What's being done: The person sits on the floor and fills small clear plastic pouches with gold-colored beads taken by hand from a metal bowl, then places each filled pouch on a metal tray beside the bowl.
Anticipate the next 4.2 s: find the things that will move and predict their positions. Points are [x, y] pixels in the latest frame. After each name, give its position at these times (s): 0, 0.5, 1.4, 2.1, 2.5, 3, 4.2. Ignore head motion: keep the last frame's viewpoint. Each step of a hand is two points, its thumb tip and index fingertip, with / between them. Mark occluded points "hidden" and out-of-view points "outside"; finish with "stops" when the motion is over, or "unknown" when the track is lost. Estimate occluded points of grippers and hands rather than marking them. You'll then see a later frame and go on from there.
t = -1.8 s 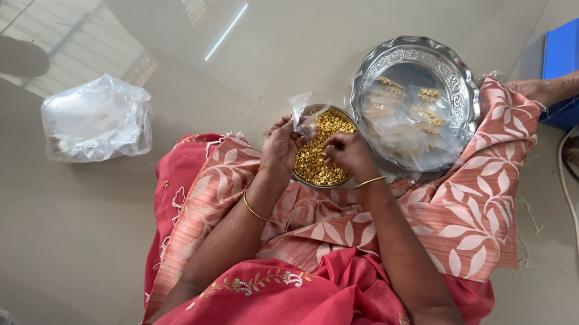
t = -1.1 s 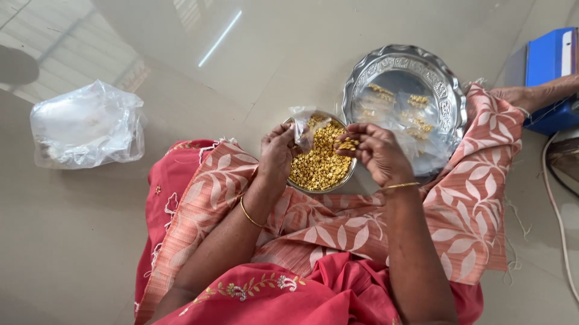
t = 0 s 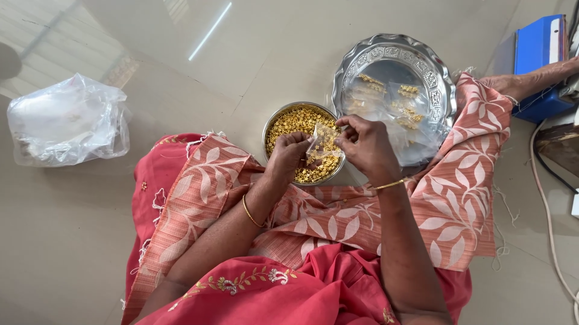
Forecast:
small clear plastic pouch: [324, 143] [320, 131] [318, 134] [333, 139] [325, 146] [335, 151] [332, 150]
left hand: [311, 138]/[315, 143] [302, 127]/[308, 133] [304, 136]/[305, 135] [314, 139]/[319, 139] [316, 139]/[320, 139] [315, 140]/[318, 139] [312, 133]/[328, 136]
right hand: [337, 140]/[336, 123] [357, 166]/[354, 163] [350, 203]/[357, 196] [362, 144]/[364, 137] [330, 171]/[333, 158] [341, 161]/[359, 151] [359, 173]/[356, 172]

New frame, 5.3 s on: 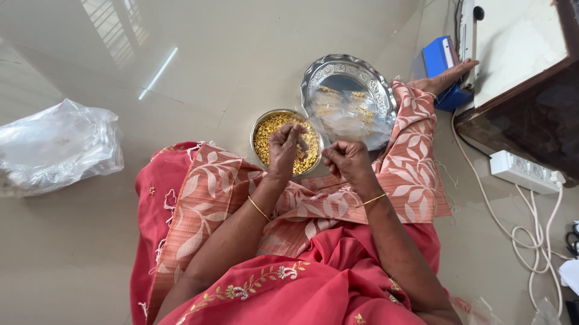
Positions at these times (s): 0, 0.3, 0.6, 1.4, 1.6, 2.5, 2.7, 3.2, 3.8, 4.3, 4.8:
small clear plastic pouch: [309, 141] [313, 141] [318, 138] [342, 100] [342, 108] hidden hidden hidden hidden hidden hidden
left hand: [297, 126]/[305, 132] [302, 126]/[307, 136] [304, 127]/[307, 131] [284, 116]/[292, 123] [284, 116]/[292, 123] [282, 118]/[289, 126] [283, 118]/[291, 125] [286, 119]/[294, 126] [289, 121]/[297, 131] stops
right hand: [322, 153]/[325, 158] [331, 143]/[326, 147] [328, 138]/[325, 137] [357, 91]/[345, 87] [361, 107]/[351, 103] [344, 66]/[341, 71] [332, 65]/[334, 73] [312, 91]/[311, 91] [319, 119]/[311, 85] [312, 92]/[325, 83] [327, 109]/[321, 84]

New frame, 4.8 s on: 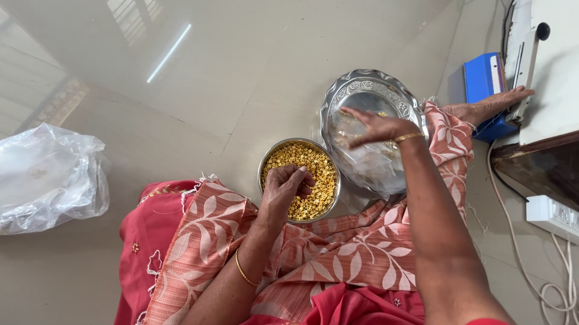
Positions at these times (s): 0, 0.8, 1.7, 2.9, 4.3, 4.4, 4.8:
small clear plastic pouch: hidden hidden [350, 212] [323, 214] [277, 173] [284, 175] [293, 184]
left hand: [303, 167]/[310, 181] [299, 166]/[306, 178] [319, 205]/[319, 202] [336, 214]/[313, 219] [271, 156]/[276, 159] [277, 157]/[286, 156] [287, 170]/[292, 171]
right hand: [348, 146]/[342, 108] [365, 215]/[367, 207] [375, 207]/[373, 208] [330, 214]/[328, 208] [314, 167]/[305, 165] [322, 168]/[309, 164] [348, 170]/[332, 149]

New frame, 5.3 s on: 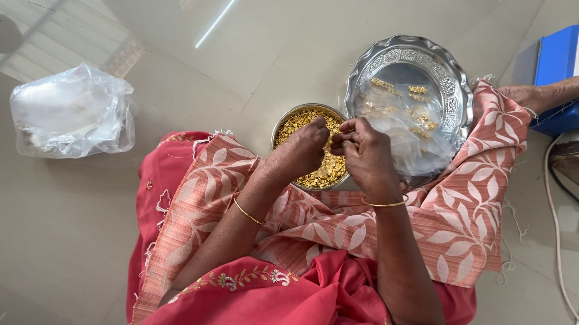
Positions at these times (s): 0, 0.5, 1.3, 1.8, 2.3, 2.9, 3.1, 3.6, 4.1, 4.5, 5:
small clear plastic pouch: [325, 157] [334, 144] [405, 98] [414, 114] stops
left hand: [318, 149]/[321, 145] [338, 140]/[328, 128] [317, 120]/[315, 122] [315, 119]/[311, 123] [310, 132]/[304, 135] [308, 160]/[303, 164] [307, 162]/[304, 169] [336, 177]/[338, 176] [336, 168]/[330, 173] [336, 163]/[328, 158] [339, 161]/[330, 150]
right hand: [346, 141]/[339, 130] [330, 162]/[342, 128] [414, 88]/[403, 78] [413, 171]/[407, 168] [361, 190]/[378, 182] [372, 179]/[374, 175] [375, 177]/[377, 175] [363, 178]/[356, 189] [354, 194]/[349, 181] [359, 185]/[359, 192] [349, 188]/[358, 197]

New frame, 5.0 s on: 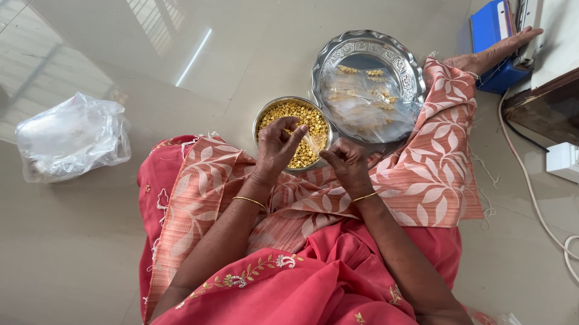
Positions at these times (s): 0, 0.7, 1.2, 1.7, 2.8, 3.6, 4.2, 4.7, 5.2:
small clear plastic pouch: [313, 144] [312, 143] [282, 125] [278, 134] [296, 147] [315, 130] [376, 134] [372, 137] [374, 125]
left hand: [306, 127]/[299, 122] [304, 134]/[305, 126] [262, 115]/[272, 113] [261, 119]/[273, 118] [282, 135]/[282, 137] [289, 121]/[290, 108] [292, 126]/[286, 129] [323, 129]/[317, 113] [346, 116]/[350, 108]
right hand: [321, 151]/[331, 159] [321, 152]/[332, 156] [293, 127]/[299, 130] [294, 155]/[291, 142] [309, 128]/[295, 116] [331, 118]/[323, 119] [383, 127]/[385, 122] [389, 131]/[391, 131] [390, 127]/[389, 123]

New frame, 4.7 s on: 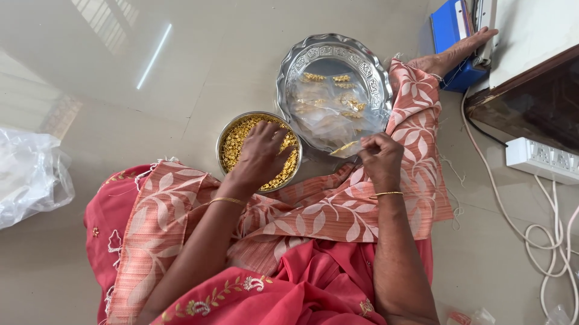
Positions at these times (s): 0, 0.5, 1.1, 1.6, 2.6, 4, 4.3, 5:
small clear plastic pouch: [346, 147] [347, 135] [326, 125] [330, 124] [318, 115] stops
small clear plastic pouch: hidden hidden hidden hidden hidden [307, 185] [297, 190] [291, 177]
left hand: [294, 148]/[286, 131] [318, 128]/[321, 120] [320, 114]/[317, 116] [319, 113]/[316, 114] [314, 234]/[315, 205] [291, 179]/[294, 174] [284, 175]/[285, 177] [283, 177]/[284, 172]
right hand: [362, 144]/[364, 145] [362, 141]/[361, 136] [338, 137]/[339, 131] [362, 130]/[360, 122] [332, 172]/[343, 159] [338, 176]/[333, 175] [314, 184]/[314, 178] [334, 166]/[335, 170]

